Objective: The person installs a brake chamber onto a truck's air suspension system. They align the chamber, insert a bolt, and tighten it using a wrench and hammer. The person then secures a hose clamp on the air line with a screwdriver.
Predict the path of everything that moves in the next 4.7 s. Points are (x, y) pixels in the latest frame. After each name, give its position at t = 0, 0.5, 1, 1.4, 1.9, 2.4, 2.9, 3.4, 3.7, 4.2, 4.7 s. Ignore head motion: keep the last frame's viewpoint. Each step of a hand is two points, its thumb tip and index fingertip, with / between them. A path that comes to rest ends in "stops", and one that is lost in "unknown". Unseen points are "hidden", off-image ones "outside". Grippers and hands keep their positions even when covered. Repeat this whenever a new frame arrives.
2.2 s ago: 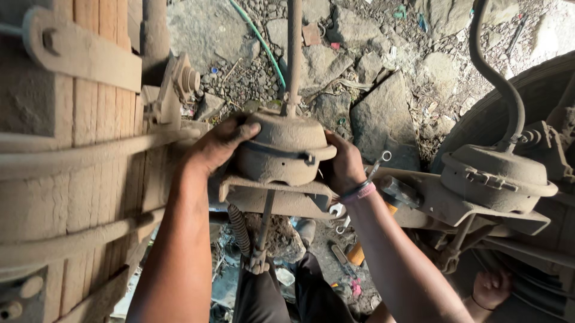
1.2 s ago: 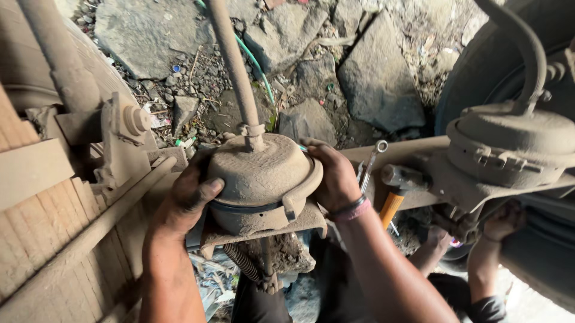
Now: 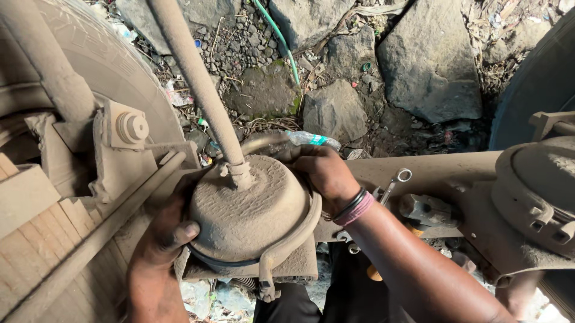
metal clamp ring: (298, 233) (307, 232) (301, 236) (310, 234) (319, 224) (325, 216) (328, 221) (334, 204) (319, 221) (327, 223) (363, 205)
left hand: (193, 230)/(214, 170) (193, 235)/(216, 174) (189, 239)/(213, 174) (190, 240)/(215, 174) (202, 244)/(222, 181) (199, 244)/(219, 184) (201, 246)/(220, 181) (194, 200)/(208, 186) (192, 199)/(210, 189) (192, 197)/(208, 189) (260, 155)/(263, 150)
right hand: (293, 161)/(285, 157) (293, 166)/(280, 163) (296, 156)/(285, 152) (303, 160)/(290, 155) (290, 164)/(279, 160) (289, 139)/(286, 151) (292, 133)/(275, 135) (292, 131)/(283, 127) (287, 129)/(276, 134) (302, 138)/(288, 139) (324, 136)/(314, 133)

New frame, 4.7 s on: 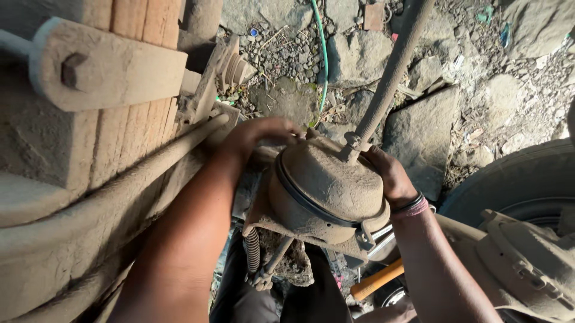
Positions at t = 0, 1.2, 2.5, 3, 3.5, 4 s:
metal clamp ring: (378, 220) (312, 129) (346, 172) (320, 198) (295, 208) (300, 212)
left hand: (300, 143)/(300, 141) (302, 95)/(307, 79) (355, 116)/(333, 111) (309, 203)/(298, 183) (290, 226)/(278, 153) (300, 228)/(294, 151)
right hand: (374, 152)/(360, 146) (374, 152)/(361, 147) (380, 150)/(362, 148) (368, 162)/(359, 146) (374, 172)/(365, 147) (373, 165)/(364, 149)

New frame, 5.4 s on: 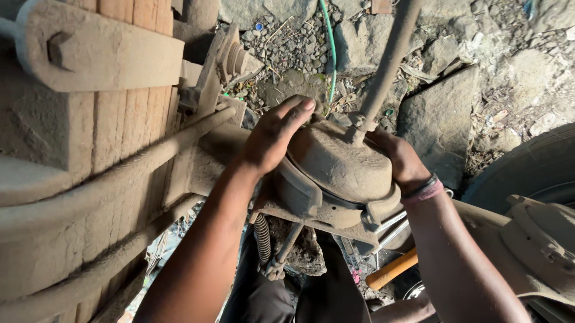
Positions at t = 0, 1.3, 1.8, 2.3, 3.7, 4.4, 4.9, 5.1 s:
metal clamp ring: (307, 188) (313, 196) (317, 193) (290, 166) (312, 171) (415, 197) (414, 192) (407, 191)
orange-handled hammer: (400, 265) (400, 265) (400, 265) (400, 265) (400, 265) (408, 245) (472, 196) (446, 183)
left hand: (309, 104)/(317, 108) (273, 108)/(286, 125) (300, 109)/(311, 119) (364, 179)/(369, 195) (420, 242)/(373, 232) (416, 232)/(404, 214) (397, 233)/(411, 221) (402, 236)/(408, 214)
right hand: (379, 132)/(365, 129) (409, 157)/(378, 139) (401, 148)/(374, 143) (411, 140)/(374, 138) (422, 132)/(412, 109) (385, 252)/(387, 250) (452, 212)/(439, 204) (423, 193)/(410, 199)

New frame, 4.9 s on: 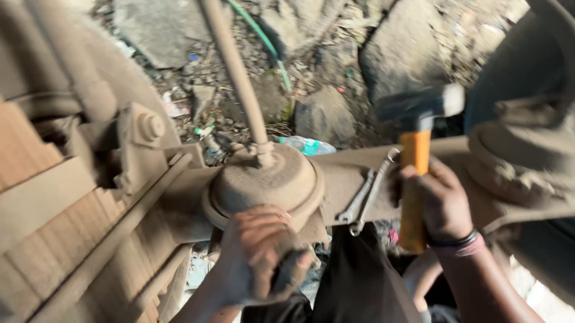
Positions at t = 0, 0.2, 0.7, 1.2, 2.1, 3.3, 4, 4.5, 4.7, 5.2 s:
metal clamp ring: (305, 208) (305, 207) (305, 202) (308, 199) (308, 199) (305, 199) (309, 198) (308, 197) (306, 199) (215, 225)
orange-handled hammer: (416, 157) (389, 153) (362, 145) (396, 130) (463, 101) (383, 148) (416, 152) (352, 182) (383, 148) (323, 168)
left hand: (307, 249)/(294, 247) (320, 245)/(296, 237) (330, 243)/(304, 244) (334, 246)/(303, 248) (336, 235)/(301, 238) (337, 244)/(294, 244) (323, 264)/(304, 238) (332, 271)/(295, 244) (332, 274)/(285, 251) (331, 269)/(293, 248)
right hand: (413, 174)/(402, 168) (381, 165)/(371, 175) (377, 155)/(366, 165) (410, 144)/(391, 150) (447, 121)/(435, 132) (378, 163)/(379, 178) (402, 173)/(399, 164) (363, 186)/(365, 181) (366, 179)/(369, 169) (349, 180)/(343, 152)

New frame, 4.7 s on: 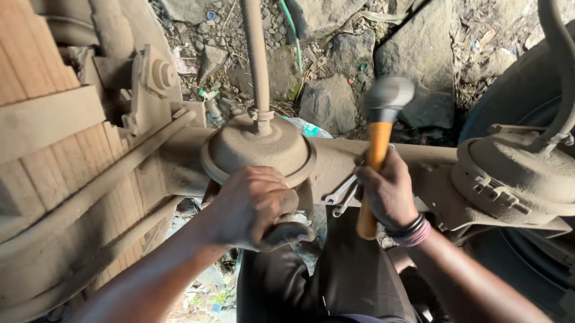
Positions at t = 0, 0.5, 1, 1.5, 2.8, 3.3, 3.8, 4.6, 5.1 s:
metal clamp ring: (300, 176) (213, 183) (216, 171) (222, 173) (289, 179) (292, 183) (293, 183) (291, 220) (291, 202)
orange-handled hammer: (378, 148) (335, 144) (177, 90) (214, 87) (324, 159) (362, 139) (329, 148) (327, 189) (348, 161)
left hand: (309, 242)/(271, 218) (309, 239)/(279, 218) (314, 241)/(294, 212) (321, 240)/(291, 217) (301, 239)/(271, 219) (291, 260)/(267, 226) (265, 236)/(255, 223) (252, 254)/(247, 236) (263, 255)/(266, 226)
right hand: (358, 174)/(362, 166) (342, 168)/(341, 143) (216, 84)/(199, 72) (246, 77)/(223, 68) (334, 175)/(339, 158) (351, 159)/(351, 146) (329, 165)/(330, 151) (321, 205)/(321, 188) (339, 186)/(340, 168)

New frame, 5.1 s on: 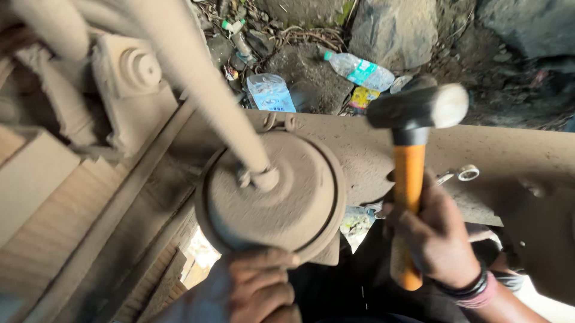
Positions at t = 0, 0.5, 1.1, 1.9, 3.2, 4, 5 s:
metal clamp ring: (323, 238) outside outside outside outside outside outside
orange-handled hammer: (409, 170) (390, 269) outside outside outside (457, 288) outside
left hand: (288, 320)/(290, 280) outside/(305, 288) outside outside outside outside outside
right hand: (392, 213)/(395, 179) (372, 273)/(376, 241) outside/(375, 308) (360, 318)/(356, 300) (207, 315)/(198, 300) (435, 247)/(462, 245) outside

